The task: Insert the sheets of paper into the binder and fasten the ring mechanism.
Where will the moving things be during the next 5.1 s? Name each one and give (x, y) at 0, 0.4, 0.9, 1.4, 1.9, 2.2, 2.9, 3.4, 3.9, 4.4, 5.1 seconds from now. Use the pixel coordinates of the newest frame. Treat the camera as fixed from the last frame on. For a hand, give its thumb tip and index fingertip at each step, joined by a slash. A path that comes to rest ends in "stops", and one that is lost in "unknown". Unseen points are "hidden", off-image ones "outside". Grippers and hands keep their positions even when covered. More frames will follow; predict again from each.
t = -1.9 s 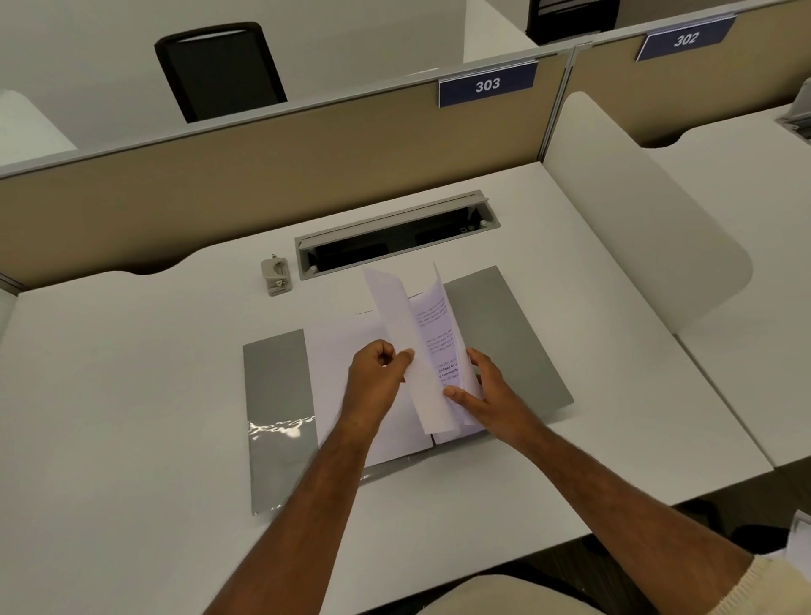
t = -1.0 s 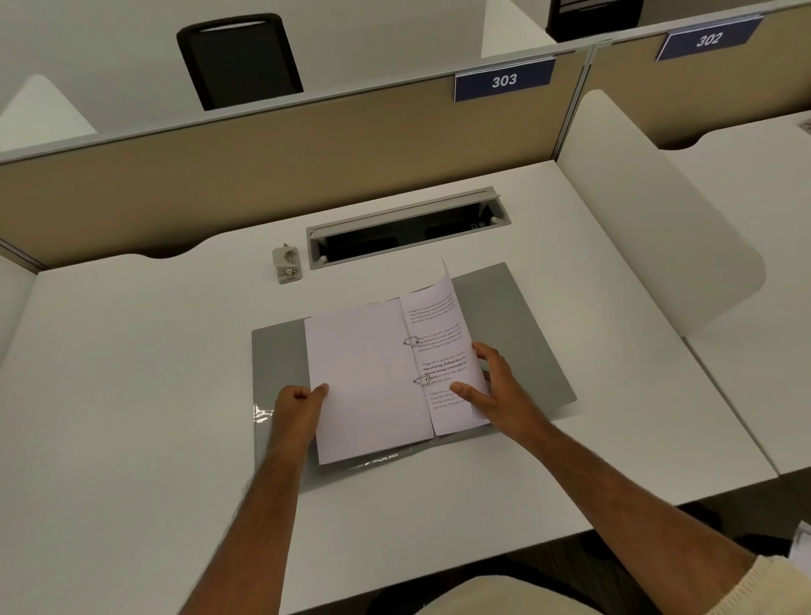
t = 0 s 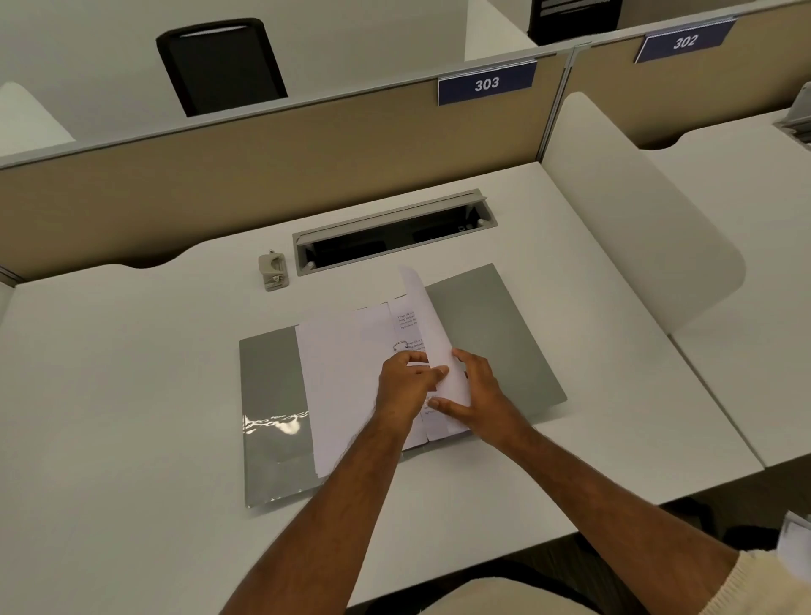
printed white paper sheets: (385, 365) (398, 357) (383, 363) (379, 377) (381, 374) (387, 362) (374, 368) (358, 388) (359, 389) (362, 384) (363, 384)
left hand: (443, 363)/(426, 357) (425, 350)/(412, 354) (349, 357)/(343, 365) (312, 399)/(311, 409) (350, 384)/(350, 393) (404, 350)/(408, 365) (352, 366)/(347, 380) (318, 399)/(315, 413) (318, 419)/(299, 414) (348, 407)/(311, 404) (351, 394)/(308, 391)
right hand: (428, 399)/(453, 353) (445, 374)/(462, 347) (438, 375)/(453, 346) (438, 375)/(451, 347) (426, 390)/(445, 350) (415, 400)/(435, 352) (425, 378)/(433, 352) (410, 378)/(421, 357) (398, 390)/(407, 369) (397, 394)/(409, 358) (403, 391)/(411, 356)

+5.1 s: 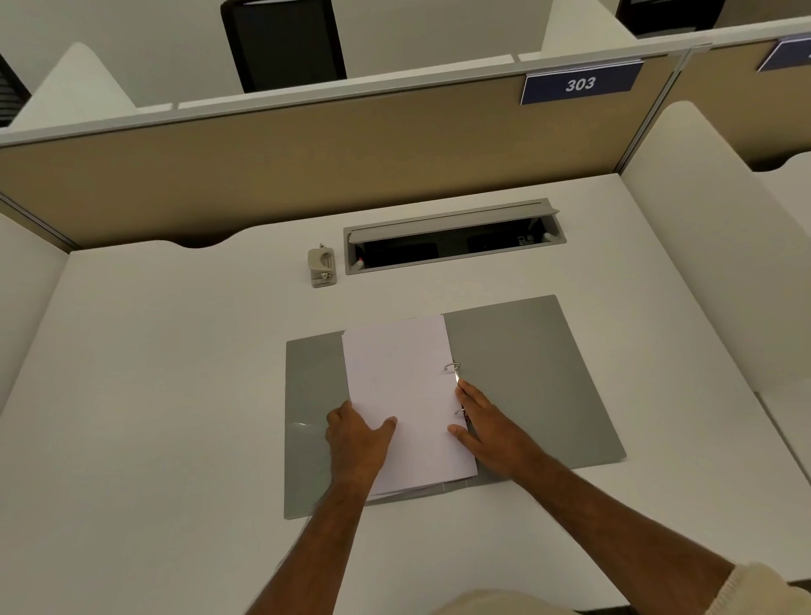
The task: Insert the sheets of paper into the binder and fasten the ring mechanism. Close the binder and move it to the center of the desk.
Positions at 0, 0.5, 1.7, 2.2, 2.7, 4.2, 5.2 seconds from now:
gray ring binder: (445, 403) (445, 403) (445, 403) (445, 403) (445, 403) (405, 410) (471, 382)
printed white paper sheets: (407, 403) (423, 397) (486, 377) (500, 382) (508, 409) (508, 409) hidden
left hand: (396, 416)/(350, 404) (418, 394)/(394, 394) (484, 387)/(462, 366) (476, 390)/(460, 371) (414, 401)/(399, 387) (268, 372)/(264, 382) (436, 418)/(390, 379)
right hand: (452, 420)/(462, 382) (456, 414)/(461, 384) (500, 370)/(485, 375) (535, 362)/(513, 377) (574, 378)/(565, 377) (540, 404)/(562, 394) (578, 383)/(539, 401)

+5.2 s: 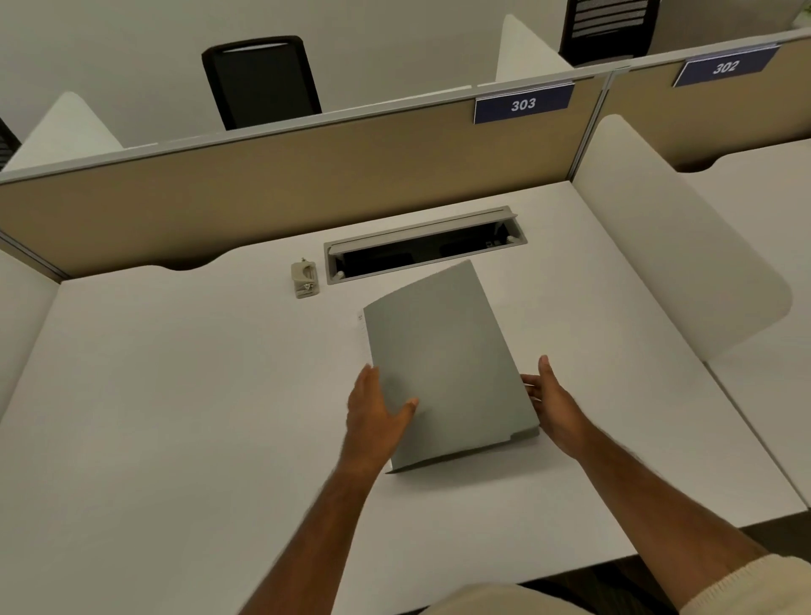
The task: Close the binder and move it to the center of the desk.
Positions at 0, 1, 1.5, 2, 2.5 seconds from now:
gray ring binder: (446, 368) (452, 372) (478, 328) (522, 299) (537, 299)
left hand: (413, 398)/(371, 368) (407, 399)/(386, 396) (439, 353)/(417, 345) (491, 319)/(464, 314) (511, 318)/(485, 317)
right hand: (540, 359)/(509, 381) (511, 384)/(516, 374) (541, 341)/(545, 331) (585, 310)/(588, 301) (598, 307)/(597, 299)

